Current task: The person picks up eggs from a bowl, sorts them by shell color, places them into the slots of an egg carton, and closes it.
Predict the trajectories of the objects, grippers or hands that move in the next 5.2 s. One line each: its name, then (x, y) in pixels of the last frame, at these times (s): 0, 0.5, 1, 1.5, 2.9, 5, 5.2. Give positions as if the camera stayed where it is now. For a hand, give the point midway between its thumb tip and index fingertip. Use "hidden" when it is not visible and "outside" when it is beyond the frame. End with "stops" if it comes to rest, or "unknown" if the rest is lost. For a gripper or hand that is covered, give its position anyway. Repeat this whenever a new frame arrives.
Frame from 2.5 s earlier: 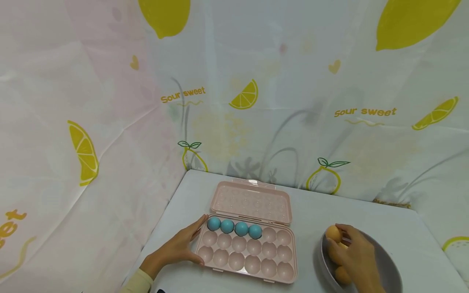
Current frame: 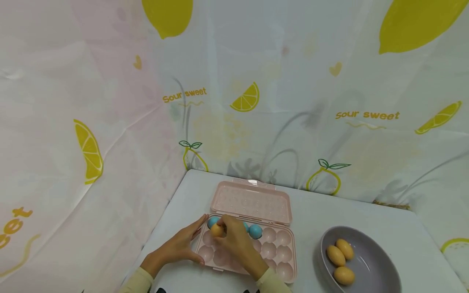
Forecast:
right hand: (212, 233) (206, 234) (207, 238) (212, 235) (311, 241) (337, 270) (337, 268)

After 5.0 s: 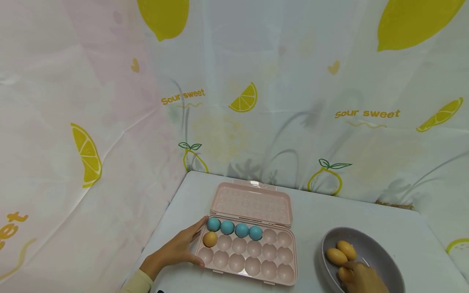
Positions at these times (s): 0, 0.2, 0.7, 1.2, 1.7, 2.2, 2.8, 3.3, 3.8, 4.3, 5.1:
brown egg: (344, 274) (345, 273) (343, 266) (335, 254) (327, 243) (306, 235) (267, 231) (248, 233) (237, 236) (228, 236) (224, 243)
right hand: (339, 272) (339, 270) (335, 263) (333, 257) (323, 245) (301, 236) (263, 234) (242, 234) (232, 237) (223, 238) (219, 244)

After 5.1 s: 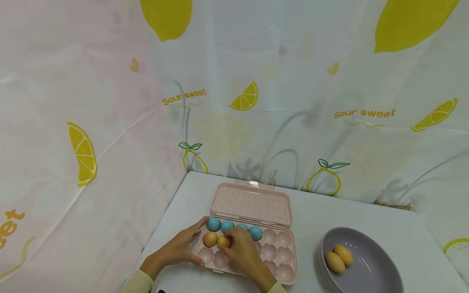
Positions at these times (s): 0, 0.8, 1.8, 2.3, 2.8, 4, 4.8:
brown egg: (344, 255) (344, 255) hidden hidden (339, 251) (338, 244) (325, 226)
right hand: (218, 243) (233, 236) (316, 229) (335, 244) (343, 255) (336, 248) (323, 226)

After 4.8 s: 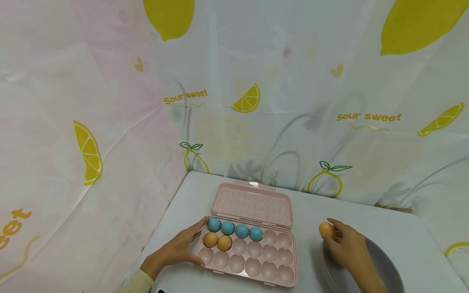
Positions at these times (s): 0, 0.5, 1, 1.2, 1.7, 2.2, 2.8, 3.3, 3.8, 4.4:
brown egg: (326, 230) (299, 226) (271, 228) (260, 230) (244, 238) (240, 245) stops
right hand: (324, 230) (294, 227) (266, 230) (255, 232) (239, 239) (235, 246) (237, 245) (267, 235) (302, 233) (316, 237)

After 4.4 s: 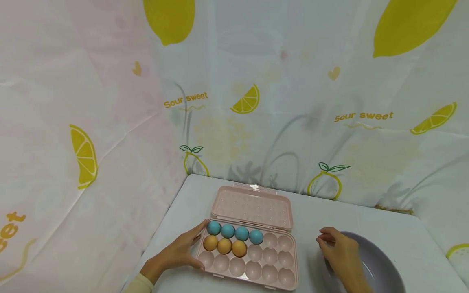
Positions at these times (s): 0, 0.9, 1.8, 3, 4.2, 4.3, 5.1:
brown egg: hidden (337, 256) (336, 255) (336, 252) (327, 239) (325, 238) (289, 240)
right hand: (316, 237) (330, 252) (336, 259) (333, 252) (325, 242) (322, 241) (284, 242)

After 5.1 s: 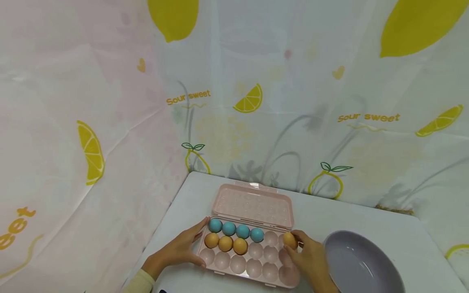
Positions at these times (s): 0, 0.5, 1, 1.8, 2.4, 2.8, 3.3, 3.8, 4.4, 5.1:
brown egg: (289, 240) (276, 241) (260, 246) (256, 250) stops
right hand: (285, 241) (270, 243) (255, 247) (252, 253) (253, 254) (259, 235) (275, 217) (284, 206) (289, 199) (291, 203)

